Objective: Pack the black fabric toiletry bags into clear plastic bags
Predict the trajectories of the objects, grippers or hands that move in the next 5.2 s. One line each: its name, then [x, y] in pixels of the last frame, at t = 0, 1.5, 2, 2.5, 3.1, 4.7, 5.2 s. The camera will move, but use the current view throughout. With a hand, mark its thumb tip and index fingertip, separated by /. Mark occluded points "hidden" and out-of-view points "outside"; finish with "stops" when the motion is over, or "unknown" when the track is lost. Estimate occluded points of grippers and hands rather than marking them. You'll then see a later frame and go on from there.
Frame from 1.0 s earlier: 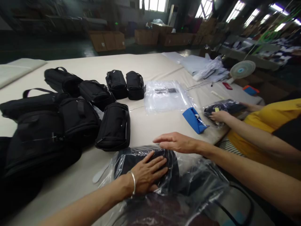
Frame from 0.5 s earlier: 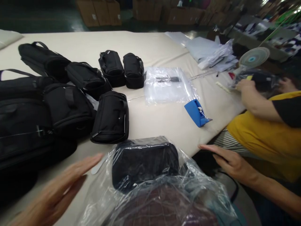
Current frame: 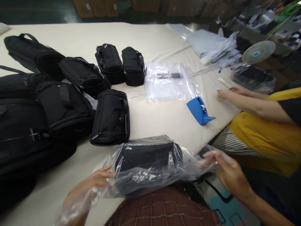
black fabric toiletry bag: [147, 166] [153, 172] [224, 102] stops
clear plastic bag: [147, 171] [153, 169] [231, 99] stops
black fabric toiletry bag: [111, 117] [111, 117] [111, 117] [120, 129] [140, 139] [147, 139] [152, 142]
left hand: [97, 187]/[108, 184] [120, 168]/[113, 169] [125, 165]/[132, 151] [101, 149]/[106, 140] [134, 163]/[135, 152] unknown
right hand: [212, 154]/[201, 157] [177, 179]/[173, 186] unknown

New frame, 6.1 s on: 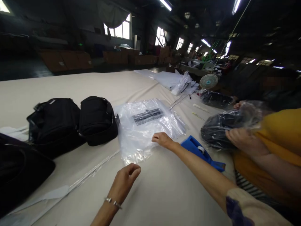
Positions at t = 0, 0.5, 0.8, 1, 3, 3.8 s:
clear plastic bag: [148, 127] [142, 138] [143, 170] [138, 177] outside outside
left hand: [139, 171]/[140, 173] [132, 170]/[132, 173] unknown
right hand: [152, 141]/[152, 142] [141, 171]/[148, 164] [141, 163]/[143, 161] [117, 210]/[122, 194] outside outside

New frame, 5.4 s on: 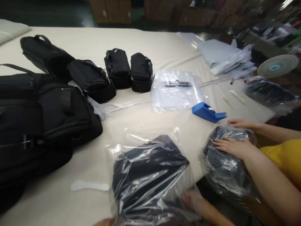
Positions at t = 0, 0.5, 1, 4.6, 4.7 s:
black fabric toiletry bag: hidden outside [174, 128] [179, 129] [179, 129]
clear plastic bag: hidden [163, 159] [171, 128] [183, 132] [183, 132]
clear plastic bag: hidden hidden hidden [118, 121] [81, 173]

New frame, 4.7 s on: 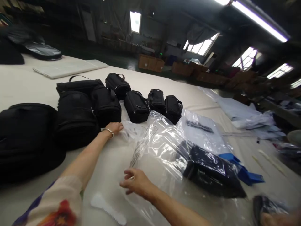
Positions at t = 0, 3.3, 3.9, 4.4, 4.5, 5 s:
black fabric toiletry bag: [173, 109] outside outside outside outside outside
left hand: [124, 127]/[122, 129] [112, 213]/[110, 209] [79, 225]/[80, 218] outside/[97, 222] outside/[99, 215] outside
right hand: [116, 190]/[121, 179] outside outside outside outside unknown

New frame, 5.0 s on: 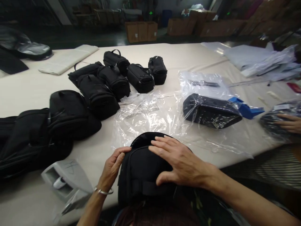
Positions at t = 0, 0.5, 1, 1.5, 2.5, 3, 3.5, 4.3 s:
black fabric toiletry bag: [153, 173] [160, 173] [161, 173] [151, 174] [158, 167] [158, 166] [156, 168] [155, 167]
left hand: [123, 153]/[129, 150] [131, 150]/[135, 150] [127, 155]/[128, 146] [122, 157]/[128, 147] [143, 151]/[146, 149] [143, 149]/[147, 142] [154, 160]/[155, 142] [140, 138]/[139, 139]
right hand: [159, 182]/[152, 150] [154, 160]/[154, 144] [162, 142]/[161, 140] [187, 148]/[183, 142] [174, 147]/[169, 140] [174, 146]/[169, 136] [173, 130]/[171, 127] [170, 124]/[169, 127]

